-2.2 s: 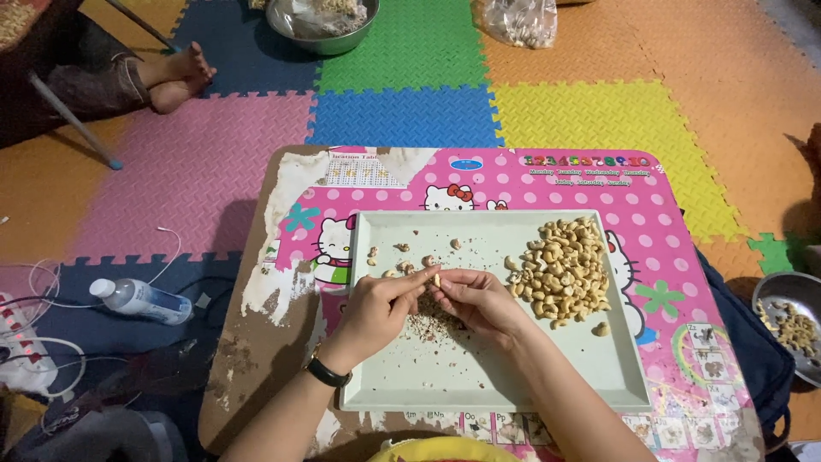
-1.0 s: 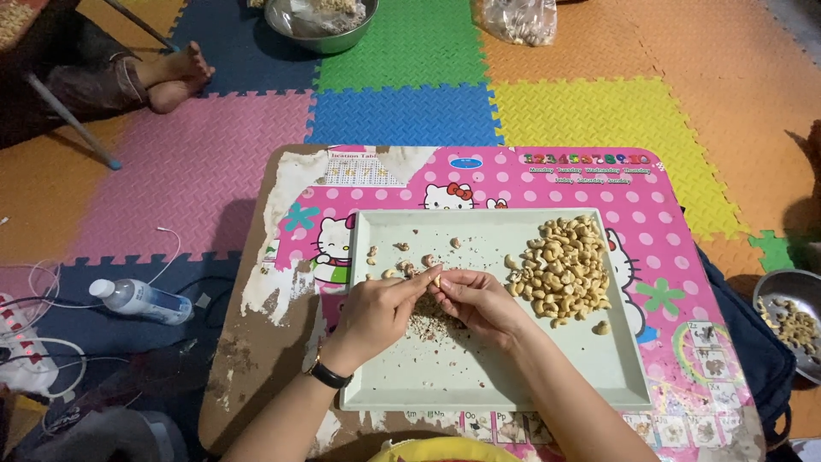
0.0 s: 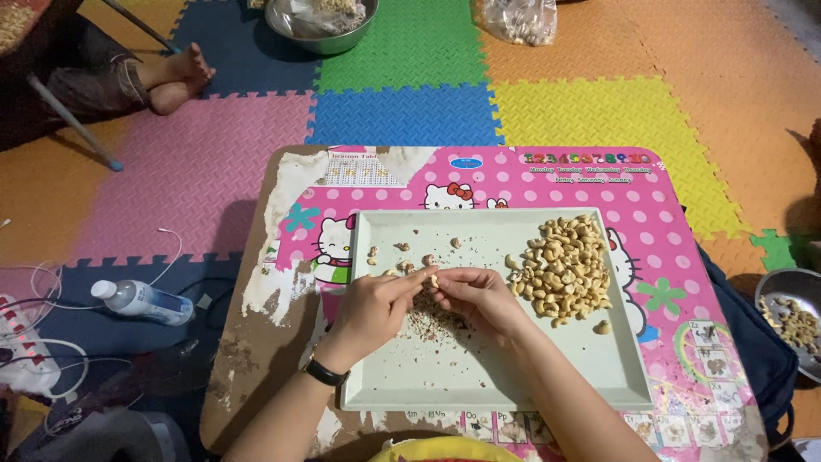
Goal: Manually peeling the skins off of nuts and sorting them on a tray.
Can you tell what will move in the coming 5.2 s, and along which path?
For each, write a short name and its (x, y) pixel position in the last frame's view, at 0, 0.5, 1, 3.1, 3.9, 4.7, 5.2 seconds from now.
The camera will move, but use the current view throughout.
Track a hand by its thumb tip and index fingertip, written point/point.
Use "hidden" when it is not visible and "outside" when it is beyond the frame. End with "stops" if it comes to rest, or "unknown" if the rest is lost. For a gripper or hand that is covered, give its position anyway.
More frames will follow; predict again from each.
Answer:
small black-handled peeling knife: (422, 284) (403, 289) (409, 277) (397, 315) hidden hidden (398, 291)
left hand: (408, 284)/(432, 270) (422, 287)/(423, 278) (418, 284)/(410, 288) (125, 419)/(121, 413) (400, 309)/(412, 286) (409, 332)/(422, 320) (414, 276)/(429, 267)
right hand: (443, 283)/(434, 276) (438, 287)/(435, 278) (452, 290)/(442, 282) (588, 271)/(579, 257) (432, 250)/(414, 245) (442, 244)/(431, 231) (464, 271)/(454, 260)

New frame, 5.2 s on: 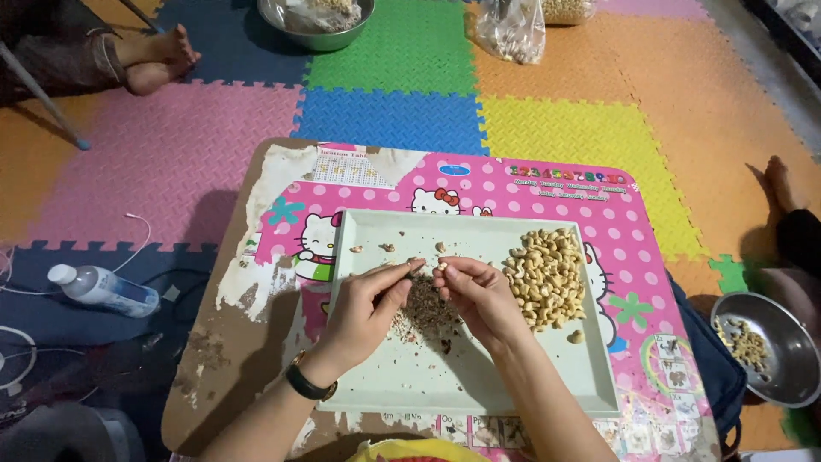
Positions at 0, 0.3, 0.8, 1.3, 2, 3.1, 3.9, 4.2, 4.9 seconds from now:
small black-handled peeling knife: (391, 287) (395, 297) (399, 299) (399, 299) (399, 300) (446, 288) (443, 289) (429, 295) (420, 261)
left hand: (409, 274)/(423, 265) (416, 285)/(433, 260) (420, 288)/(438, 261) (415, 288)/(437, 265) (420, 288)/(437, 265) (249, 289)/(219, 254) unknown
right hand: (452, 271)/(442, 260) (445, 279)/(442, 268) (444, 282)/(443, 271) (440, 282)/(440, 272) (438, 282)/(440, 267) (469, 273)/(460, 264) (465, 271)/(458, 261) (456, 272)/(451, 262) (442, 291)/(438, 282)

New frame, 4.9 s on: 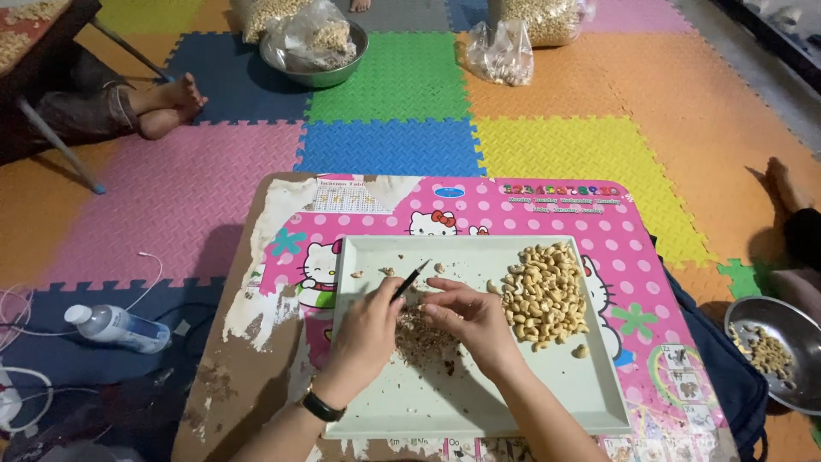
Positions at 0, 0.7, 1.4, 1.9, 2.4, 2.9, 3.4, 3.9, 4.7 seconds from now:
small black-handled peeling knife: (407, 284) (407, 303) (407, 313) (407, 313) hidden hidden hidden hidden (400, 319)
left hand: (398, 302)/(402, 282) (409, 311)/(423, 275) (403, 321)/(427, 283) (402, 321)/(428, 286) (402, 319)/(428, 288) (404, 323)/(431, 287) (403, 321)/(431, 287) (408, 309)/(428, 287) (410, 310)/(429, 289)
right hand: (429, 311)/(425, 303) (442, 303)/(435, 290) (440, 309)/(436, 297) (439, 311)/(437, 299) (438, 311)/(436, 301) (435, 312)/(435, 300) (434, 311)/(434, 304) (424, 307)/(432, 294) (425, 309)/(434, 294)

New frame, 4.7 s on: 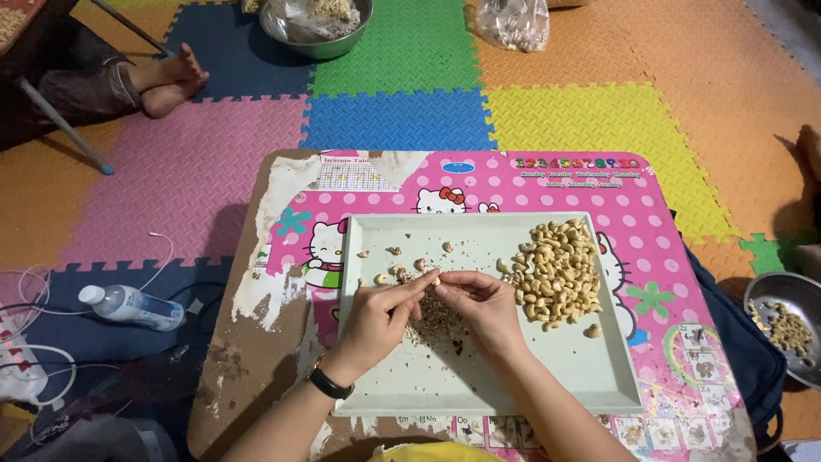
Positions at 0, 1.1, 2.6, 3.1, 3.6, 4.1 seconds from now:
small black-handled peeling knife: (408, 302) (406, 299) (407, 298) (409, 297) (407, 296) (418, 287)

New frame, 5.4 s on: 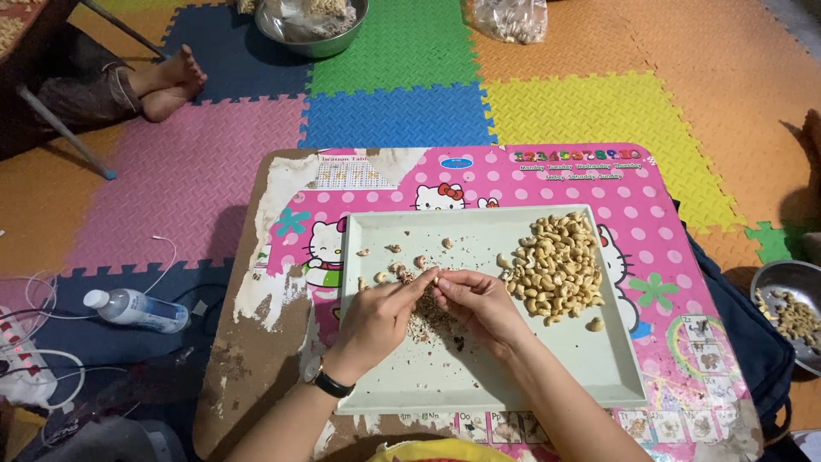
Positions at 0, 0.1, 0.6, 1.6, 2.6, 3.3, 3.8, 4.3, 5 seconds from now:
small black-handled peeling knife: hidden hidden hidden hidden (405, 297) (417, 292) (409, 295) (415, 282) (384, 287)
left hand: (414, 291)/(438, 269) (412, 290)/(438, 268) (417, 291)/(439, 267) (411, 287)/(435, 266) (415, 290)/(437, 267) (415, 291)/(438, 268) (418, 295)/(436, 266) (408, 287)/(422, 260) (400, 284)/(395, 284)
right hand: (444, 283)/(438, 276) (446, 282)/(437, 275) (445, 283)/(437, 275) (444, 283)/(434, 276) (444, 285)/(436, 274) (442, 288)/(442, 275) (435, 291)/(440, 275) (432, 295)/(434, 278) (478, 279)/(465, 260)

